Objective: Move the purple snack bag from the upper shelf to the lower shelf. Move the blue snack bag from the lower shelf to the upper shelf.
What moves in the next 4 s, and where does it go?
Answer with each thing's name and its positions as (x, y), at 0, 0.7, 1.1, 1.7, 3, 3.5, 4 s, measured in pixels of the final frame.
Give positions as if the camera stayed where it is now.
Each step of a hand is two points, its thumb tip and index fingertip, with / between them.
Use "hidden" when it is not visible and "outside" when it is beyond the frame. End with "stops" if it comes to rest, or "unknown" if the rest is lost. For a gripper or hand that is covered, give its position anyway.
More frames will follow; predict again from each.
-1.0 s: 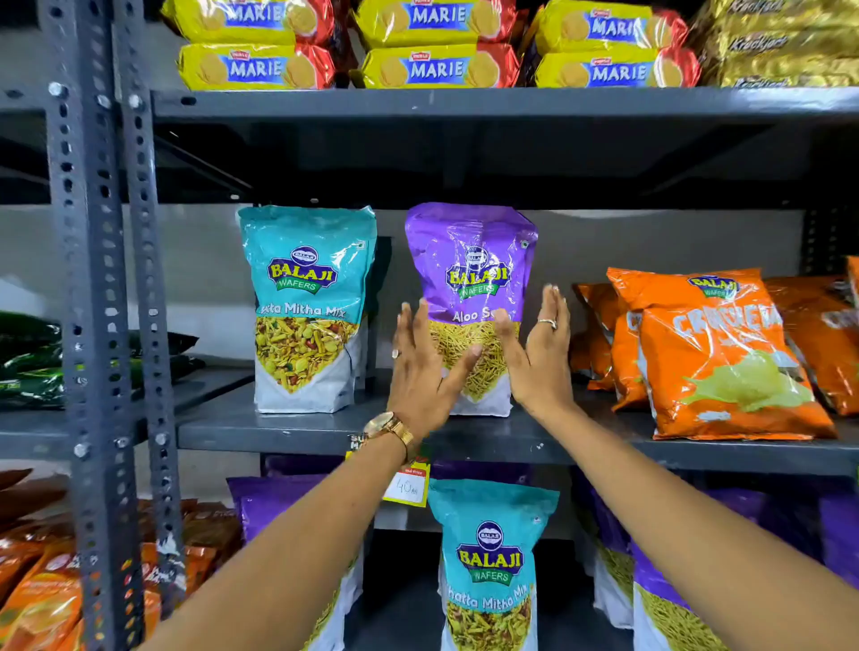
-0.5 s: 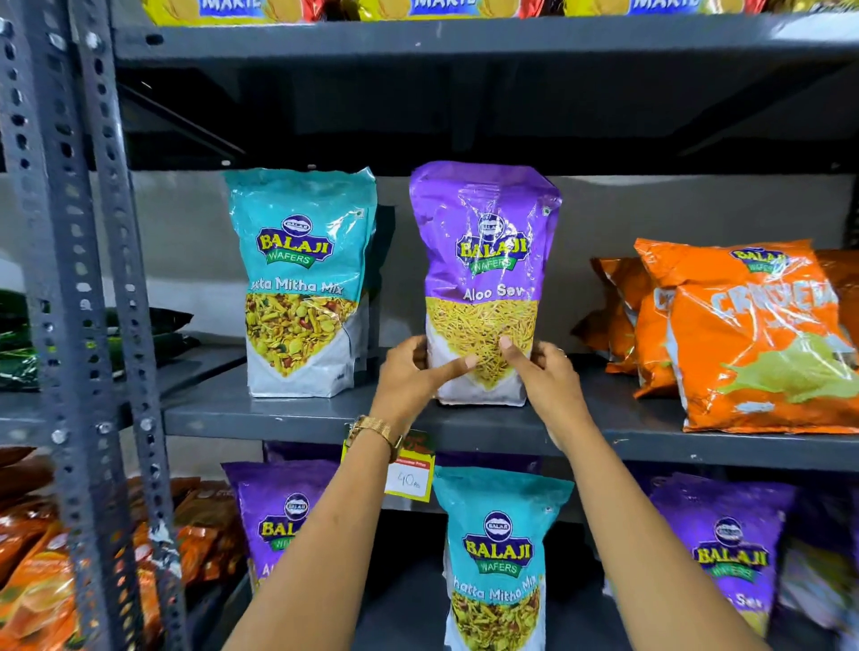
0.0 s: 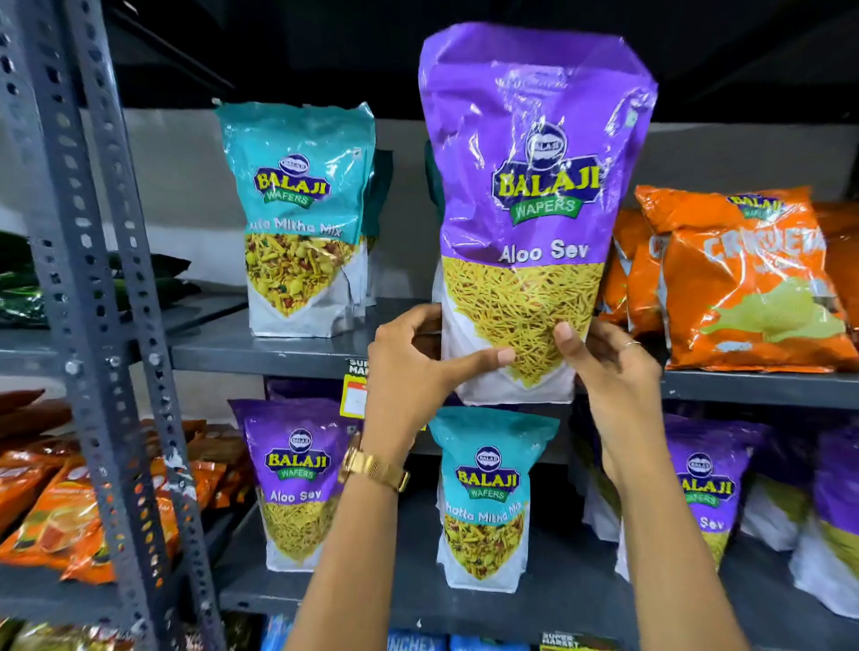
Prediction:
purple Balaji Aloo Sev snack bag: (530, 221) (627, 510) (604, 510) (596, 517) stops
teal-blue Balaji Khatta Mitha snack bag: (486, 498) (486, 498) (486, 498) (483, 492) (530, 467) (526, 179) (488, 229)
left hand: (512, 358)/(475, 326) (595, 605)/(565, 538) (565, 586)/(548, 534) (490, 554)/(453, 502) (508, 609)/(457, 509) (530, 275)/(473, 237) (486, 289)/(458, 269)
right hand: (556, 331)/(556, 318) (624, 599)/(638, 576) (600, 584)/(623, 563) (511, 548)/(515, 542) (564, 589)/(575, 535) (559, 263)/(584, 248) (514, 280)/(527, 280)

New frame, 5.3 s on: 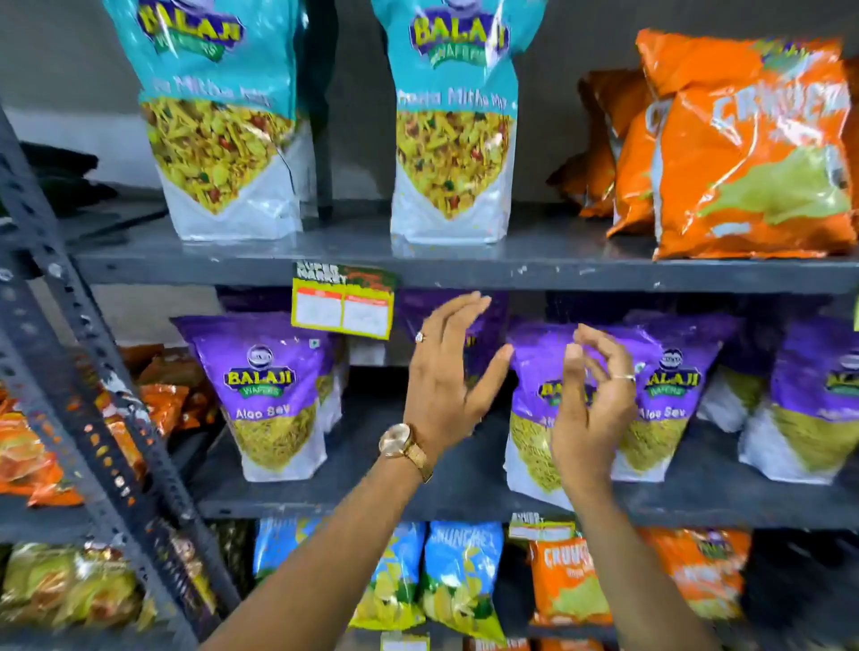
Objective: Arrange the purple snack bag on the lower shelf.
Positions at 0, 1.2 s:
purple Balaji Aloo Sev snack bag: (542, 408) (463, 398)
left hand: (502, 343)/(481, 300) (443, 456)/(423, 427)
right hand: (575, 348)/(576, 330) (463, 447)/(481, 434)

